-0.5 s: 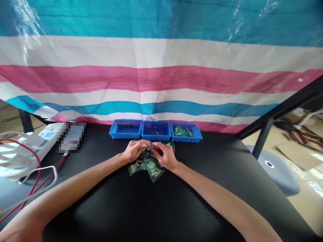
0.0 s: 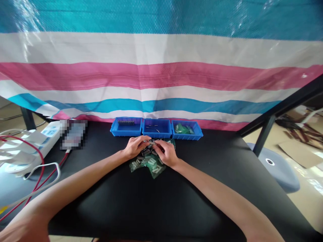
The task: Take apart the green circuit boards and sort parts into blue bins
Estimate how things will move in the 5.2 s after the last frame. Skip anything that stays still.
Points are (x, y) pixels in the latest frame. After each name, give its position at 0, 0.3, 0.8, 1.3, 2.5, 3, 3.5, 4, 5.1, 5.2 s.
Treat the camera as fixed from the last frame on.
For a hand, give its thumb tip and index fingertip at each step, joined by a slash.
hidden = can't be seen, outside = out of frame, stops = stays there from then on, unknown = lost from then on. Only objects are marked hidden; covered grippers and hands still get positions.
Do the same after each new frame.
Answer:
small black capacitor: (151, 141) (151, 142) (147, 138) (135, 115) hidden hidden hidden hidden hidden hidden
left hand: (148, 144)/(150, 139) (150, 145)/(150, 141) (145, 140)/(148, 137) (140, 117)/(138, 116) (136, 122)/(137, 119) (144, 136)/(141, 135) (147, 141)/(144, 141) (150, 142)/(151, 140) (152, 146)/(152, 140) (152, 146)/(152, 139)

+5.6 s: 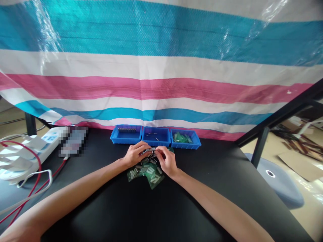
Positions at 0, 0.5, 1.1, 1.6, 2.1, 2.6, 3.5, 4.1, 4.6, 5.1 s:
small black capacitor: (151, 150) (151, 150) (151, 149) (150, 148) (150, 148) (151, 148) (147, 149) (143, 139) stops
left hand: (150, 152)/(151, 148) (149, 153)/(151, 149) (149, 152)/(151, 149) (147, 151)/(149, 148) (149, 151)/(150, 147) (148, 151)/(151, 147) (148, 151)/(150, 147) (143, 140)/(145, 137) (144, 141)/(147, 139) (145, 142)/(148, 140)

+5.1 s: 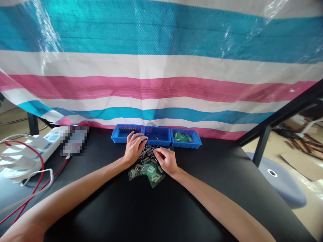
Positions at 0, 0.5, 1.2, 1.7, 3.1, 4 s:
small black capacitor: (145, 139) (147, 142) (151, 146) (151, 151) (149, 149) (152, 148)
left hand: (145, 142)/(148, 139) (147, 144)/(150, 141) (146, 150)/(151, 146) (147, 153)/(150, 153) (149, 150)/(150, 146) (146, 149)/(151, 146)

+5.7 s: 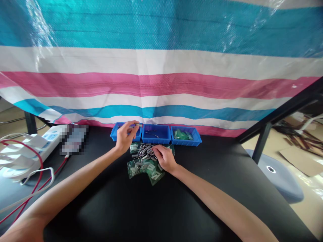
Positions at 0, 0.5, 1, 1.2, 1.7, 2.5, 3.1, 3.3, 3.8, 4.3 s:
left hand: (138, 128)/(139, 124) (137, 126)/(138, 125) (136, 127)/(135, 126) (136, 127)/(136, 126) (137, 126)/(136, 125) (137, 148)/(137, 147) (137, 149)/(142, 146) (138, 149)/(142, 146) (138, 147)/(140, 146) (139, 142)/(141, 138)

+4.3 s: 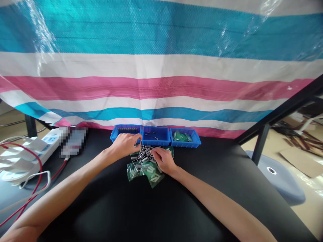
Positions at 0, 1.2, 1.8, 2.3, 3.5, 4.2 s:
small black capacitor: (138, 143) (145, 146) (148, 148) (148, 149) stops
left hand: (139, 144)/(141, 140) (146, 148)/(147, 146) (146, 149)/(147, 149) (147, 150)/(148, 149) (146, 151)/(148, 149) (149, 153)/(147, 149)
right hand: (153, 152)/(150, 154) (157, 148)/(155, 150) (156, 149)/(157, 156) (156, 151)/(153, 153) (154, 152)/(152, 155) (152, 155)/(150, 152)

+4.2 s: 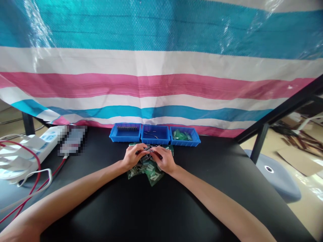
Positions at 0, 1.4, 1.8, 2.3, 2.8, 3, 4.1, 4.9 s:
pile of green circuit boards and capacitors: (147, 167) (147, 167) (147, 167) (147, 167) (147, 167) (147, 167) (151, 157) (153, 157)
left hand: (148, 152)/(147, 147) (148, 150)/(147, 147) (148, 150)/(148, 146) (145, 148)/(145, 143) (142, 142)/(145, 140) (143, 163)/(146, 144) (147, 166)/(146, 146) (148, 166)/(146, 146)
right hand: (151, 153)/(149, 151) (153, 152)/(150, 151) (154, 152)/(152, 155) (154, 151)/(154, 154) (154, 149)/(153, 145) (151, 178)/(153, 151) (161, 162)/(160, 148) (157, 164)/(160, 146)

